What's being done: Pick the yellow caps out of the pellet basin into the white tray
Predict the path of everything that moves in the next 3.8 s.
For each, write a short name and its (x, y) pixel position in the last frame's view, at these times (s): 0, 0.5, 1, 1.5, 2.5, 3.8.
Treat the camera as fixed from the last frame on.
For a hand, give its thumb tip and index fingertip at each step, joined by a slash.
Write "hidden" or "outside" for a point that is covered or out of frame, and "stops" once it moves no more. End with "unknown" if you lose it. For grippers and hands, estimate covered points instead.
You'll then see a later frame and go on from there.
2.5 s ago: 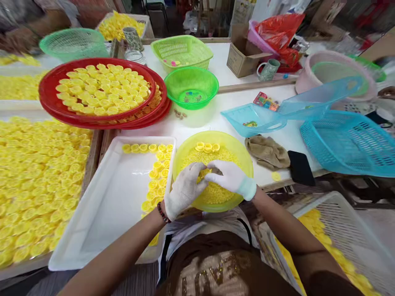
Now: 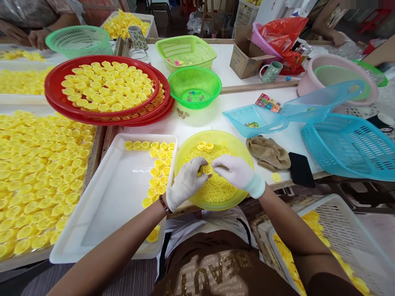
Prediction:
yellow cap: (207, 169) (203, 169) (137, 163) (141, 163) (149, 162) hidden
yellow cap: (209, 146) (209, 146) (208, 150) (201, 168) (205, 169) (134, 173)
left hand: (208, 174)/(207, 167) (205, 173)/(204, 165) (140, 165)/(139, 163) (149, 162)/(148, 154) (205, 173)/(203, 167) (137, 176)/(134, 172)
right hand: (214, 168)/(210, 170) (219, 163)/(215, 163) (212, 151)/(212, 155) (218, 172)/(217, 166) (219, 174)/(217, 176) (202, 147)/(203, 151)

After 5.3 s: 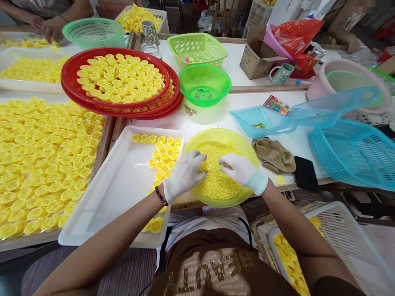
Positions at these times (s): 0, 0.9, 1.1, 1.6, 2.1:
yellow cap: (205, 166) (210, 166) (211, 166) (210, 169) (198, 174)
left hand: (204, 170)/(206, 161) (209, 171)/(210, 165) (211, 172)/(210, 162) (210, 175)/(209, 166) (199, 177)/(201, 170)
right hand: (222, 168)/(219, 168) (214, 163)/(208, 164) (221, 161)/(215, 160) (215, 165)/(208, 162) (203, 176)/(205, 171)

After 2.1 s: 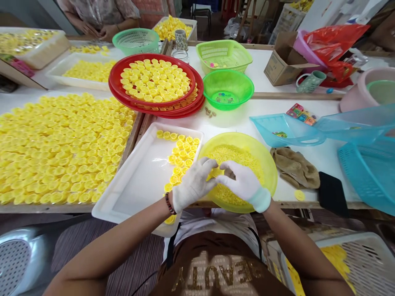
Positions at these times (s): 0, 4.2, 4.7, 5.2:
translucent blue scoop: (285, 130) outside (340, 255) (339, 190)
right hand: (219, 176)/(222, 172) outside unknown

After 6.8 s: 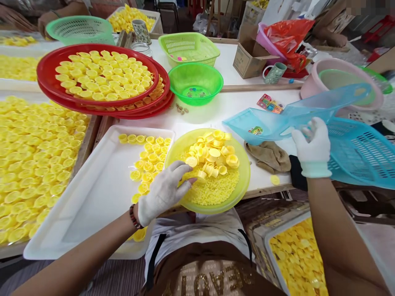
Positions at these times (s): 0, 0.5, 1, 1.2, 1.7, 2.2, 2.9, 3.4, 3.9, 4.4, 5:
yellow cap: hidden (196, 185) (199, 184) (200, 184) (201, 184) (199, 184) (126, 190) (132, 188) stops
yellow cap: hidden hidden hidden hidden hidden hidden hidden hidden (190, 182) (197, 181) (201, 181)
left hand: (194, 177)/(193, 170) (194, 193)/(191, 187) (195, 189)/(195, 183) (197, 188)/(198, 182) (199, 191)/(197, 182) (198, 189)/(196, 182) (128, 190)/(126, 189) (188, 193)/(191, 179) (187, 186)/(192, 182) (193, 186)/(199, 175) (200, 185)/(199, 180)

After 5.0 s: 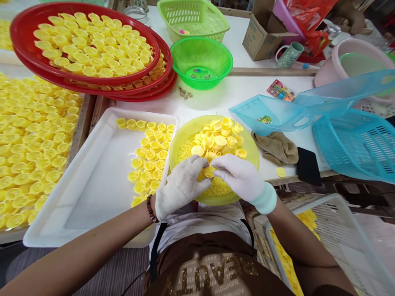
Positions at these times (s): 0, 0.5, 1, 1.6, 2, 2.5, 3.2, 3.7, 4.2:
yellow cap: (209, 172) (168, 173) (124, 193) (126, 191) stops
yellow cap: hidden hidden hidden hidden (204, 174) (206, 174) (183, 174) (115, 210) hidden
left hand: (207, 176)/(206, 170) (169, 179)/(167, 173) (123, 200)/(125, 192) (211, 185)/(215, 172) (202, 179)/(201, 170) (202, 178)/(204, 172) (183, 178)/(183, 170) (116, 212)/(115, 208) (156, 188)/(157, 179)
right hand: (216, 170)/(209, 168) (226, 164)/(226, 156) (240, 158)/(239, 158) (229, 168)/(227, 172) (217, 186)/(218, 176) (213, 178)/(206, 171) (217, 161)/(221, 165) (218, 180)/(222, 185) (219, 184)/(224, 179)

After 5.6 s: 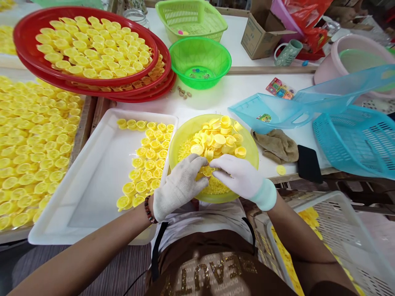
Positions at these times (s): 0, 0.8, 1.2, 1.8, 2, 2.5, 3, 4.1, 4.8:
yellow cap: (207, 171) (203, 174) (207, 173) (144, 187) (102, 218) (113, 221) (113, 217) (113, 217) hidden
yellow cap: hidden hidden hidden (207, 156) (207, 159) (201, 173) (202, 171) (199, 167) (172, 154)
left hand: (204, 175)/(207, 168) (200, 178)/(202, 171) (204, 176)/(207, 172) (143, 194)/(147, 181) (105, 222)/(106, 213) (107, 225)/(111, 225) (195, 176)/(192, 171) (197, 172)/(199, 165) (171, 158)/(172, 149)
right hand: (217, 170)/(209, 172) (206, 171)/(207, 173) (210, 170)/(213, 169) (212, 157)/(217, 164) (209, 159)/(217, 167) (212, 178)/(212, 174) (220, 177)/(219, 177) (216, 174)/(214, 177) (223, 169)/(219, 170)

